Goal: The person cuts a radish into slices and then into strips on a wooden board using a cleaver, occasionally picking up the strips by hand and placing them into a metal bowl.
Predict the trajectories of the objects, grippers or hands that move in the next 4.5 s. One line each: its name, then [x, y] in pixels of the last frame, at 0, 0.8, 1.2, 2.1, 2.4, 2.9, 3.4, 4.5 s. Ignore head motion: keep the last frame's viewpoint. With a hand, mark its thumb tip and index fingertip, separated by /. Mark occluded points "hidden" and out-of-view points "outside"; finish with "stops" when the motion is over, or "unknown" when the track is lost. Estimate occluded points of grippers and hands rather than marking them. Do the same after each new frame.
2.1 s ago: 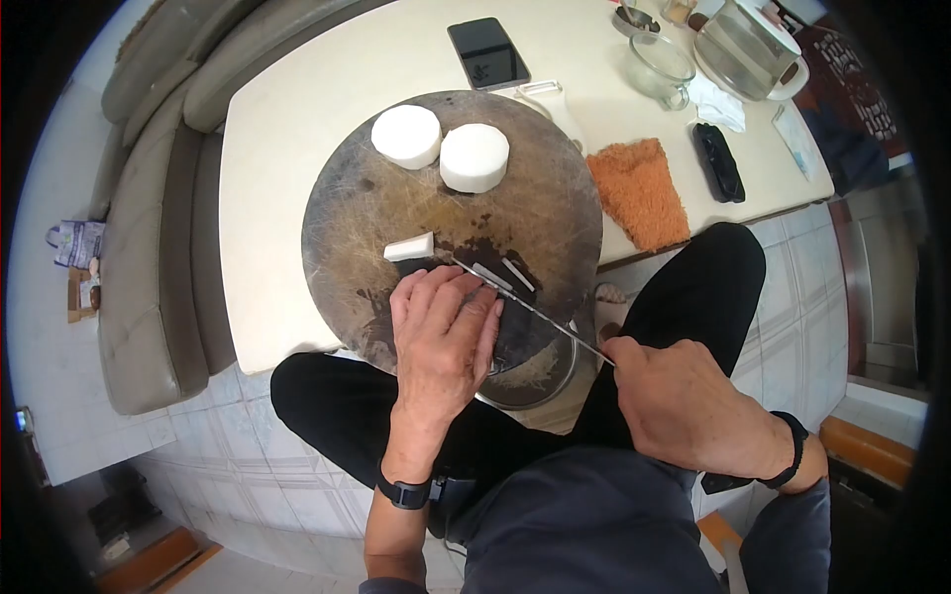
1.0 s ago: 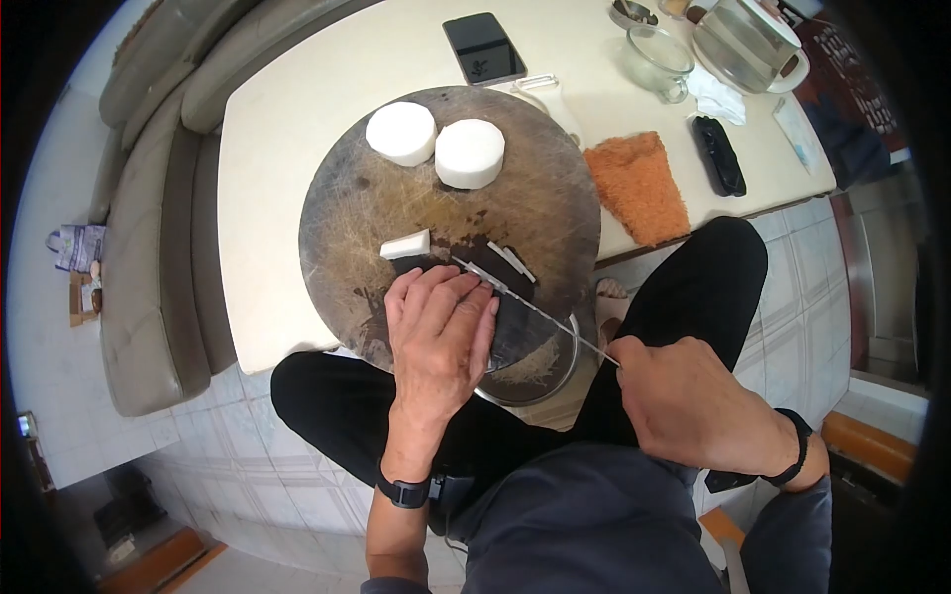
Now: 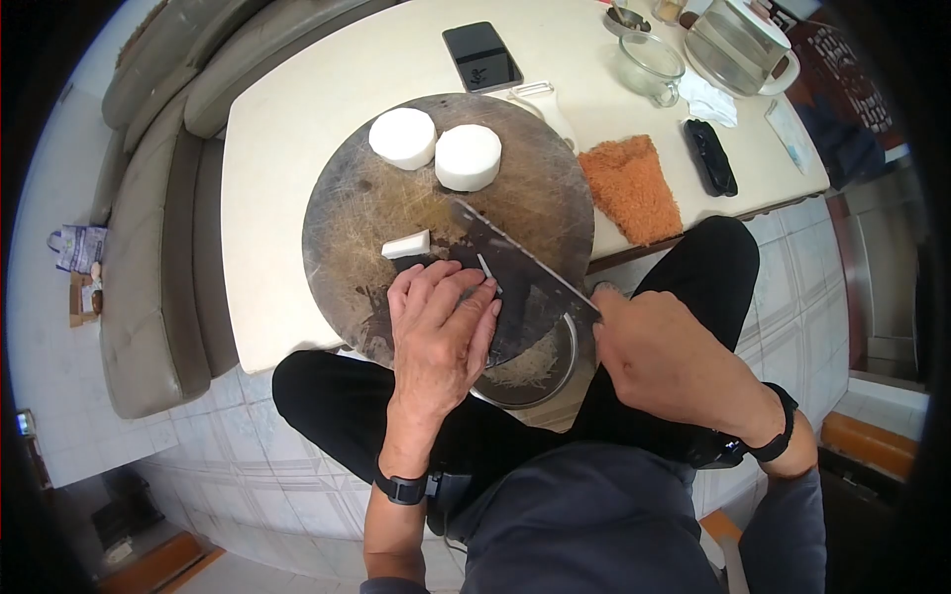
steel cleaver: [528, 267] [551, 302] [546, 304] [565, 287] [557, 308] [558, 282] [548, 274] [528, 299]
left hand: [490, 307]/[490, 287] [488, 307]/[488, 288] [490, 307]/[488, 288] [481, 302]/[480, 285] [440, 304]/[437, 285] [448, 278]/[454, 266] [444, 296]/[460, 264] [453, 307]/[462, 280]
right hand: [606, 347]/[613, 335] [605, 383]/[619, 399] [593, 388]/[594, 404] [621, 358]/[629, 384] [621, 380]/[633, 400] [620, 350]/[622, 354] [615, 348]/[631, 352] [627, 354]/[626, 339]

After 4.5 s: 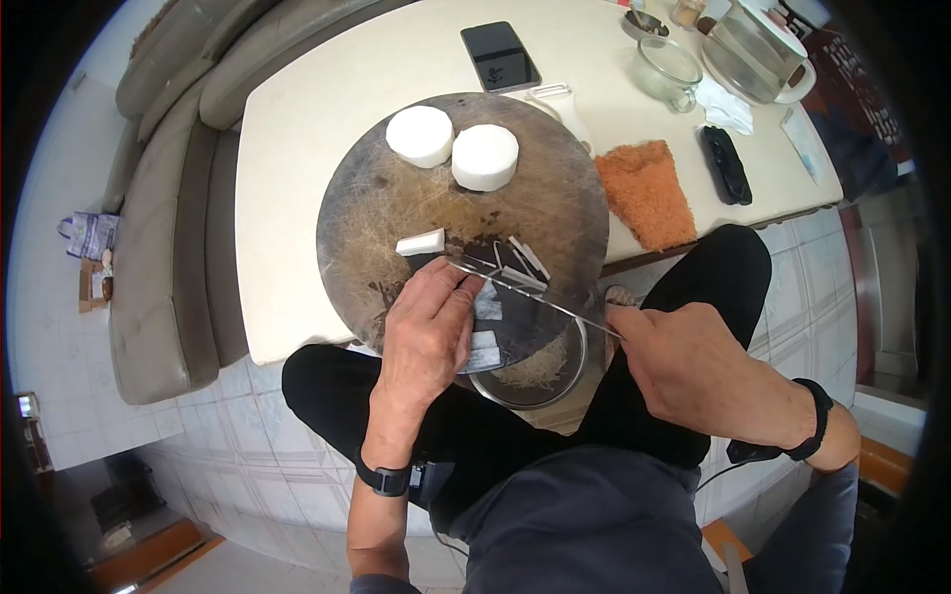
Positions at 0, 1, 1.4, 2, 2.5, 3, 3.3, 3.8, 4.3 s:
steel cleaver: [541, 301] [549, 289] [548, 300] [543, 290] [515, 294] [546, 293] [543, 301] [549, 289] [555, 297]
right hand: [636, 360]/[636, 344] [656, 363]/[656, 347] [654, 368]/[651, 350] [645, 364]/[645, 349] [624, 366]/[619, 344] [644, 366]/[648, 353] [643, 371]/[643, 353] [643, 355]/[647, 346] [622, 374]/[641, 378]

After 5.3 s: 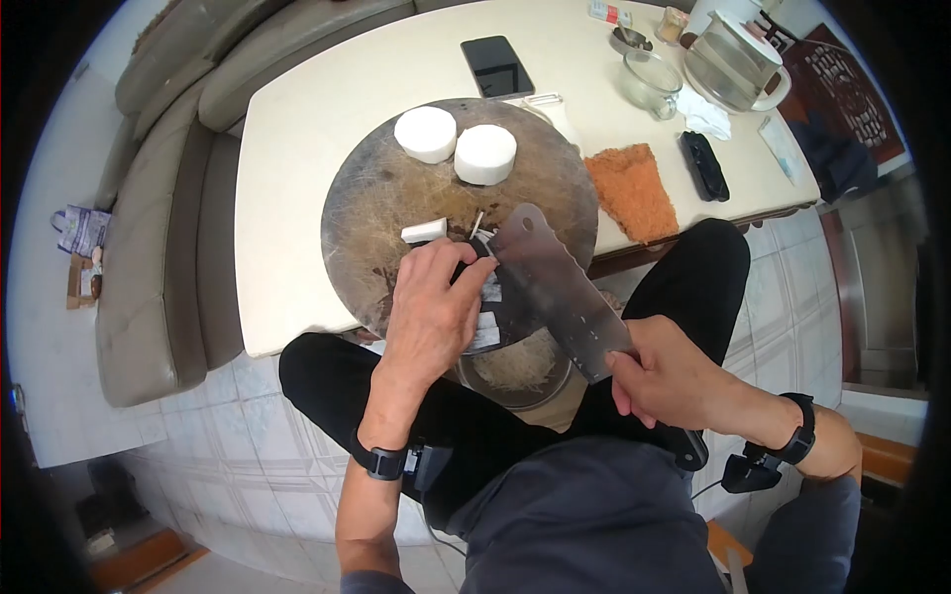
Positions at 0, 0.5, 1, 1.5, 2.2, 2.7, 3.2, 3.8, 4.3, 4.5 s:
steel cleaver: [559, 291] [565, 279] [560, 280] [546, 278] [551, 278] [563, 282] [519, 288] [478, 271] [483, 280] [469, 271]
left hand: [470, 291]/[489, 262] [468, 288]/[486, 264] [474, 304]/[481, 285] [478, 308]/[482, 290] [467, 281]/[475, 259] [463, 304]/[480, 268] [484, 311]/[482, 288] stops
right hand: [606, 357]/[623, 386] [619, 339]/[633, 377] [627, 343]/[638, 346] [626, 334]/[633, 327] [624, 331]/[632, 327] [628, 328]/[633, 322] [627, 340]/[618, 318] [577, 311]/[569, 298] [582, 323]/[578, 309] [568, 315]/[565, 300]

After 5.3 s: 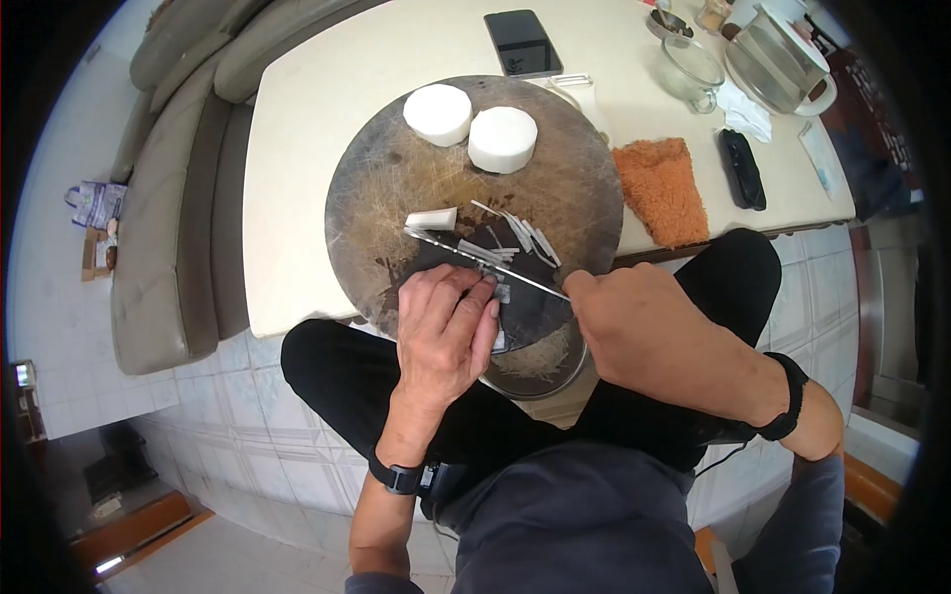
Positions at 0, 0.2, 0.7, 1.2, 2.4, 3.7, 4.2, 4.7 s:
steel cleaver: [493, 267] [490, 286] [470, 271] [496, 300] [484, 298] [481, 290] [462, 303] [477, 319]
left hand: [488, 305]/[489, 284] [487, 308]/[488, 287] [490, 307]/[484, 288] [495, 322]/[490, 307] [496, 327]/[490, 314] [494, 333]/[489, 314] [490, 335]/[487, 317] [488, 359]/[482, 338]
right hand: [594, 330]/[595, 316] [601, 341]/[599, 326] [570, 314]/[573, 304] [610, 350]/[608, 336] [596, 354]/[597, 339] [586, 343]/[587, 330] [573, 341]/[574, 330] [602, 362]/[597, 346]

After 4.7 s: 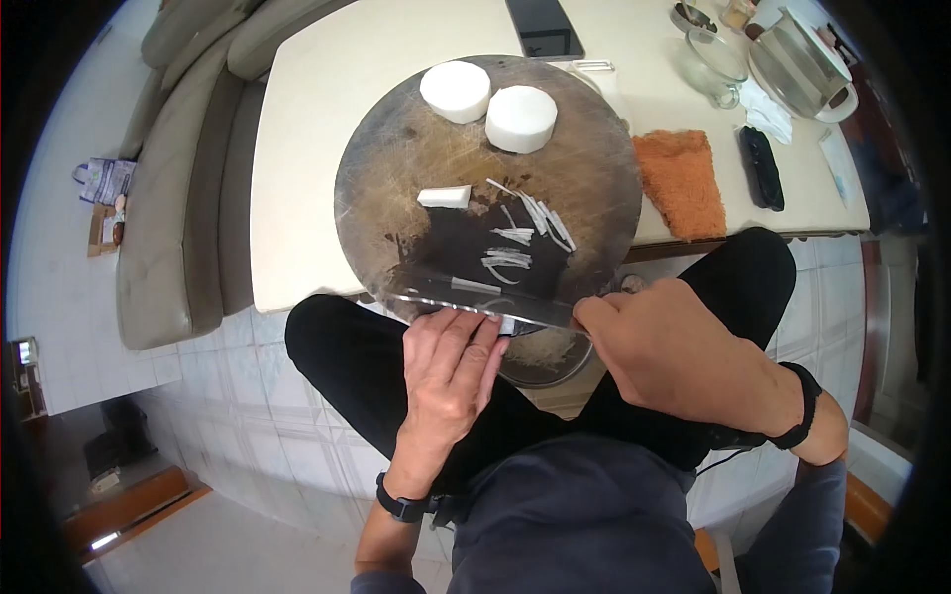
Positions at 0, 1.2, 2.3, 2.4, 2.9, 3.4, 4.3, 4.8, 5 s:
steel cleaver: [487, 300] [476, 320] [481, 321] [482, 322] [477, 328] [465, 331] [479, 347] [459, 331] [469, 322]
left hand: [496, 342]/[492, 321] [499, 350]/[498, 331] [501, 347]/[496, 330] [499, 349]/[495, 332] [493, 363]/[497, 344] [494, 365]/[496, 346] [492, 371]/[494, 353] [493, 370]/[500, 346] [492, 370]/[501, 342]
right hand: [614, 353]/[610, 335] [600, 367]/[597, 350] [599, 373]/[606, 354] [597, 371]/[599, 355] [609, 373]/[605, 353] [596, 371]/[582, 355] [609, 391]/[598, 370] [583, 381]/[582, 365] [588, 371]/[583, 356]

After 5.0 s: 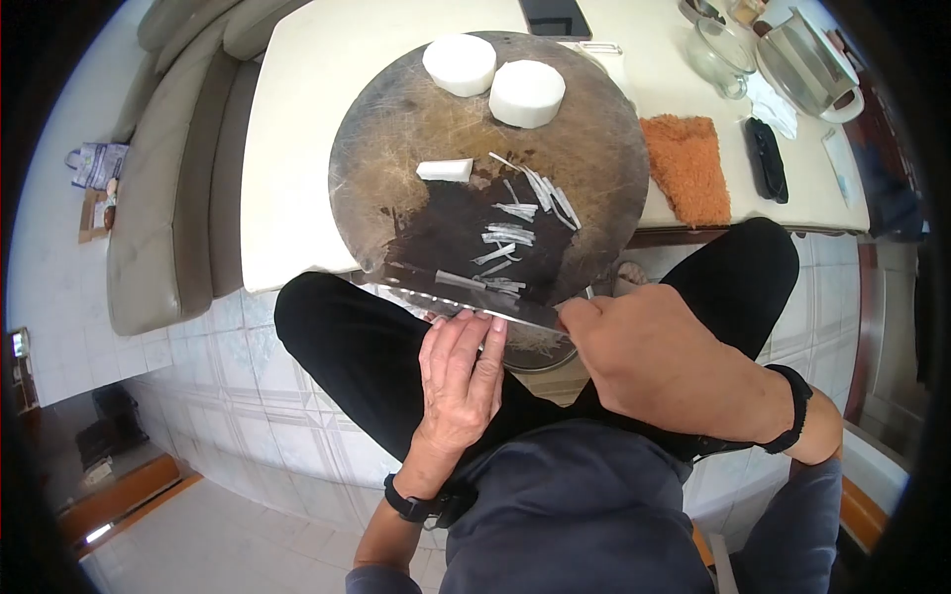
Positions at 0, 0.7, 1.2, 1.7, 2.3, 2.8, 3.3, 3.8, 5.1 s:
steel cleaver: [470, 300] [453, 320] [522, 236] [601, 236] [626, 203] [598, 214] [555, 333] [612, 337] [624, 306]
bunch of thin radish strips: [519, 227] [519, 227] [519, 227] [519, 227] [519, 227] [519, 227] [498, 329] [470, 328] hidden
left hand: [491, 353]/[502, 323] [492, 357]/[497, 331] [415, 326]/[438, 263] [455, 304]/[494, 271] [487, 342]/[495, 324] [456, 332]/[476, 331] [450, 322]/[475, 310] [412, 320]/[442, 322] [500, 307]/[501, 303]
right hand: [594, 354]/[590, 339] [584, 364]/[586, 347] [595, 345]/[620, 384] [642, 333]/[638, 357] [687, 282]/[687, 299] [663, 278]/[668, 296] [627, 384]/[646, 398] [662, 405]/[664, 419] [661, 378]/[663, 391]

